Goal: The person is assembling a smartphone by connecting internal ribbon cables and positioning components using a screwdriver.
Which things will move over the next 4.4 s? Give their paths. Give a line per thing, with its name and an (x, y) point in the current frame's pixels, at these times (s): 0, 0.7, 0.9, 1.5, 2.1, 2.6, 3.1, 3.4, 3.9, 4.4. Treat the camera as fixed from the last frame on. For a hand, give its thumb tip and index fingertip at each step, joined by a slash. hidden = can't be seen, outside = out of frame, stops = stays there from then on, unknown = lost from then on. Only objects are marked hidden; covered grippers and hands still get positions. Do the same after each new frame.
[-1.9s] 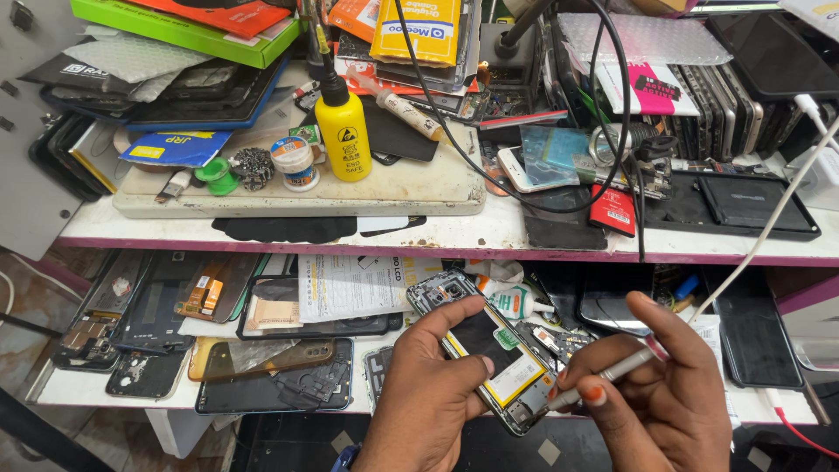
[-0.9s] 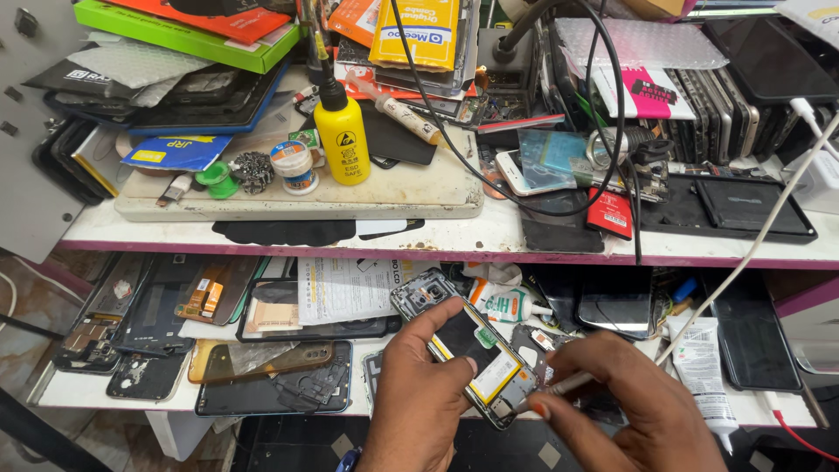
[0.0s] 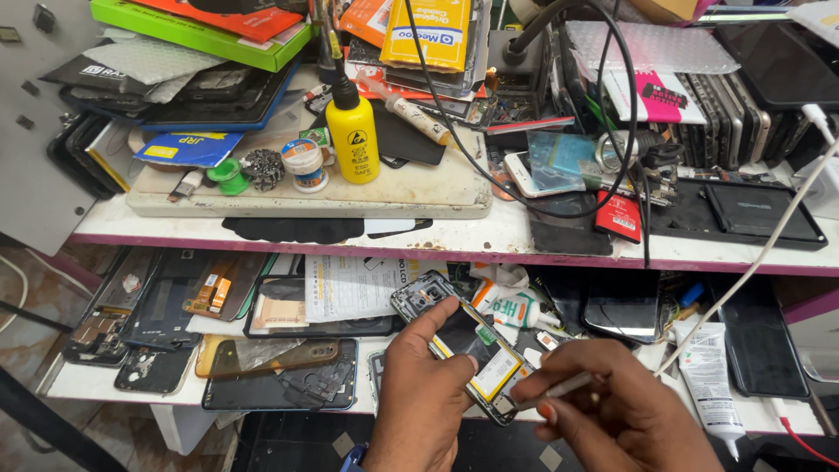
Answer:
opened smartphone with exposed battery: (468, 347) (471, 341) (472, 351) (418, 341) (418, 339) (418, 339) (415, 339) (446, 355) (481, 367) (480, 366)
silver screwdriver with red cap: (569, 385) (626, 330) (614, 333) (521, 364) (507, 364) (494, 369) (538, 343) (586, 329) (583, 337) (591, 336)
left hand: (476, 361)/(459, 305) (463, 340)/(466, 300) (455, 327)/(471, 310) (387, 302)/(402, 304) (386, 300)/(402, 304) (386, 300)/(401, 302) (393, 303)/(410, 308) (448, 324)/(459, 320) (499, 349)/(507, 333) (499, 338)/(504, 339)
right hand: (553, 410)/(549, 366) (631, 321)/(669, 274) (632, 319)/(654, 282) (518, 364)/(525, 346) (513, 367)/(512, 354) (499, 371)/(495, 361) (557, 348)/(558, 334) (619, 336)/(623, 319) (615, 342)/(621, 321) (624, 341)/(631, 320)

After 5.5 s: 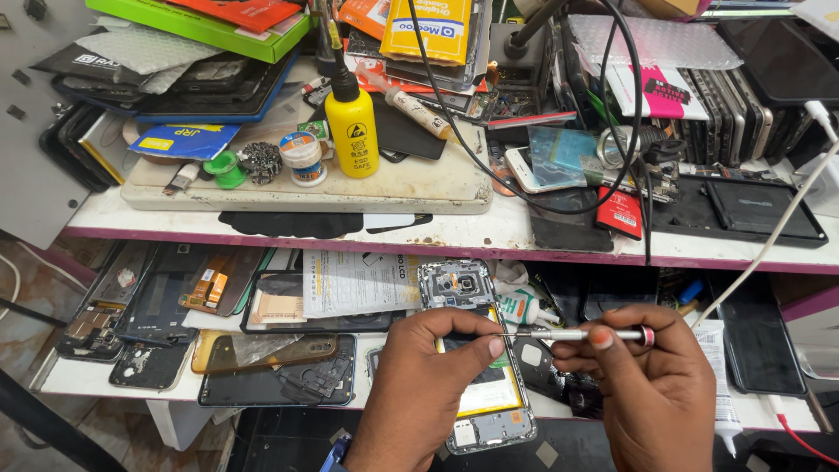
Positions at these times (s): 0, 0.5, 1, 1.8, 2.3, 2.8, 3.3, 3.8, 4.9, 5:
opened smartphone with exposed battery: (475, 357) (466, 354) (458, 351) (456, 352) (455, 352) (454, 354) (451, 354) (457, 349) (481, 361) (484, 362)
silver screwdriver with red cap: (579, 334) (626, 335) (608, 367) (575, 368) (579, 362) (576, 364) (579, 363) (597, 346) stops
left hand: (501, 347)/(503, 340) (485, 335)/(487, 334) (475, 330)/(477, 325) (474, 331)/(473, 325) (472, 329)/(469, 323) (473, 330)/(469, 321) (473, 328)/(468, 320) (479, 332)/(482, 335) (504, 357)/(507, 351) (507, 361)/(507, 355)
right hand: (601, 333)/(610, 317) (639, 341)/(676, 296) (614, 366)/(651, 313) (561, 375)/(578, 323) (563, 373)/(574, 320) (556, 390)/(573, 328) (565, 393)/(575, 333) (575, 365)/(611, 287) (578, 363)/(636, 312) (582, 361)/(634, 306)

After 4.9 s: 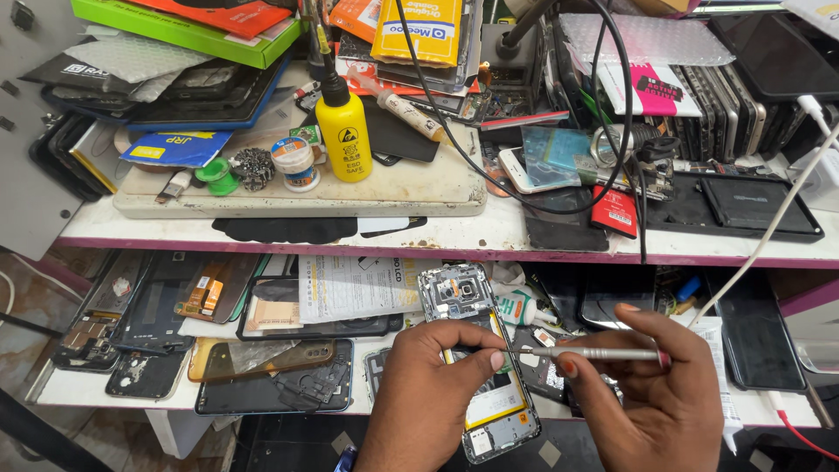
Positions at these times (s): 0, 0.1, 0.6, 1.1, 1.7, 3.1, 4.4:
opened smartphone with exposed battery: (477, 362) (480, 363) (464, 353) (457, 352) (450, 345) (477, 361) (483, 298)
silver screwdriver with red cap: (590, 353) (590, 349) (591, 384) (564, 391) (570, 379) (630, 350) (569, 420)
left hand: (500, 358)/(503, 352) (503, 362)/(503, 356) (483, 331)/(484, 322) (479, 332)/(480, 320) (465, 338)/(461, 305) (485, 356)/(490, 321) (509, 353)/(530, 313)
right hand: (574, 362)/(630, 310) (577, 360)/(628, 304) (580, 393)/(641, 316) (541, 407)/(583, 333) (543, 391)/(568, 354) (630, 335)/(668, 279) (545, 374)/(523, 365)

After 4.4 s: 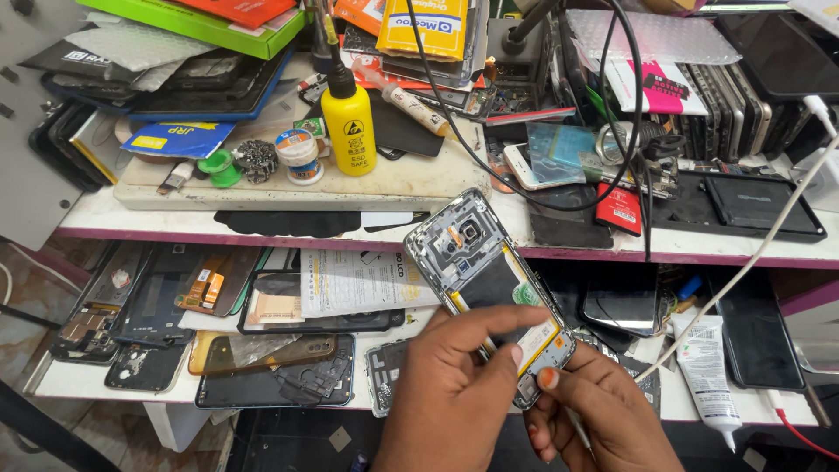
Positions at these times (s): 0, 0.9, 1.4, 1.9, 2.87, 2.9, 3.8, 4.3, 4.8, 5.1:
opened smartphone with exposed battery: (492, 295) (336, 254) (326, 256) (367, 272) (488, 325) (487, 325) (482, 324) stops
silver screwdriver with red cap: (574, 420) (483, 371) (479, 370) (585, 323) (596, 328) (596, 328) (588, 327) (577, 330) stops
left hand: (517, 352)/(539, 311) (383, 288)/(370, 253) (375, 287)/(360, 252) (403, 295)/(410, 270) (525, 343)/(528, 330) (524, 343)/(527, 329) (519, 343)/(521, 331) (516, 338)/(517, 326) stops
right hand: (551, 374)/(528, 364) (499, 368)/(497, 357) (502, 364)/(493, 358) (634, 321)/(623, 296) (643, 322)/(629, 296) (643, 322)/(629, 296) (631, 325)/(621, 299) (601, 335)/(606, 315) stops

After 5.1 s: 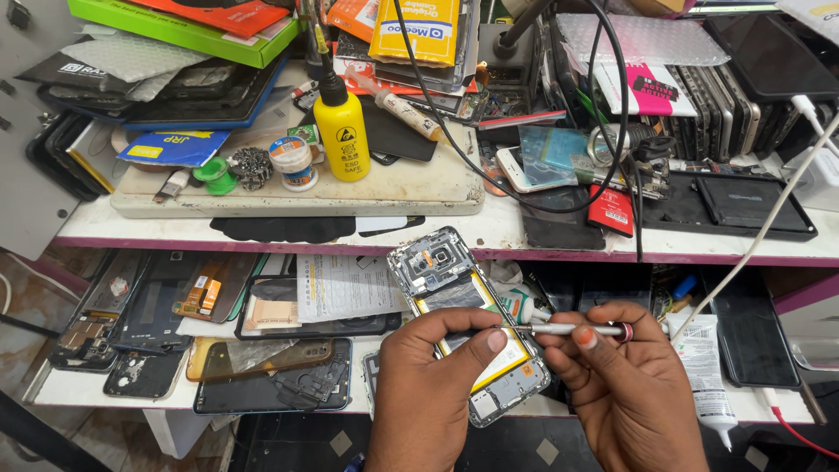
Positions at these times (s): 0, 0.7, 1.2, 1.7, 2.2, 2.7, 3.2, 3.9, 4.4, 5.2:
opened smartphone with exposed battery: (468, 326) (446, 313) (445, 313) (441, 317) (451, 319) (451, 319) (451, 317) (470, 346) (479, 346) (528, 352)
silver screwdriver with red cap: (568, 329) (648, 352) (602, 368) (591, 371) (594, 366) (592, 366) (598, 370) hidden hidden (693, 382)
left hand: (504, 335)/(504, 325) (483, 322)/(486, 315) (485, 321)/(486, 309) (488, 326)/(487, 315) (490, 327)/(491, 319) (489, 326)/(493, 323) (493, 327)/(496, 323) (518, 364)/(516, 355) (519, 382)/(519, 375) (565, 388)/(562, 378)
right hand: (592, 333)/(594, 313) (649, 354)/(734, 294) (604, 371)/(667, 300) (582, 387)/(602, 350) (572, 372)/(595, 335) (564, 380)/(578, 342) (556, 374)/(586, 319) outside/(619, 462) outside/(557, 448) (663, 393)/outside

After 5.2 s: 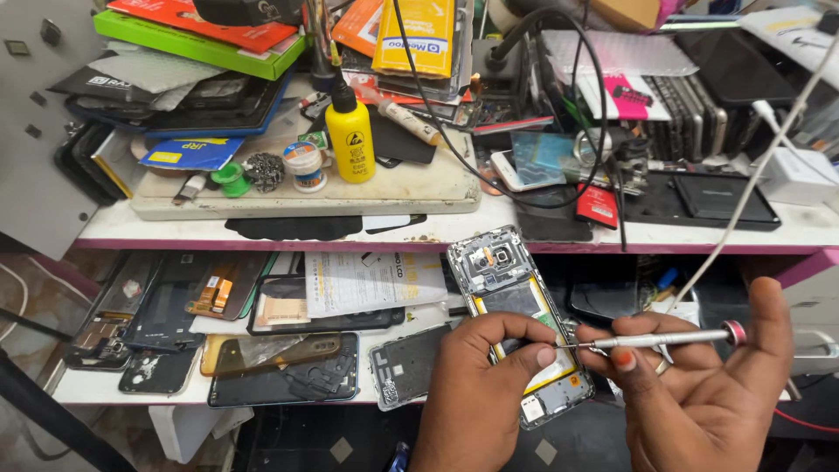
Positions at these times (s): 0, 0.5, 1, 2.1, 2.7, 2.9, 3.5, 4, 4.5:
opened smartphone with exposed battery: (519, 325) (502, 320) (501, 321) (476, 299) (470, 298) (467, 300) (466, 301) (465, 303) (476, 298)
silver screwdriver with red cap: (652, 341) (625, 338) (619, 342) (644, 339) (596, 344) (587, 342) (594, 337) (587, 336) (647, 345)
left hand: (551, 353)/(548, 345) (535, 343)/(531, 329) (536, 342)/(531, 333) (505, 343)/(501, 279) (497, 340)/(494, 277) (497, 342)/(495, 281) (492, 345)/(490, 282) (497, 348)/(490, 284) (481, 325)/(404, 246)
right hand: (629, 350)/(759, 286) (619, 333)/(677, 306) (615, 330)/(664, 316) (615, 338)/(724, 297) (574, 355)/(643, 303) (563, 357)/(615, 303) (574, 341)/(612, 302) (569, 346)/(607, 297) (610, 353)/(631, 328)

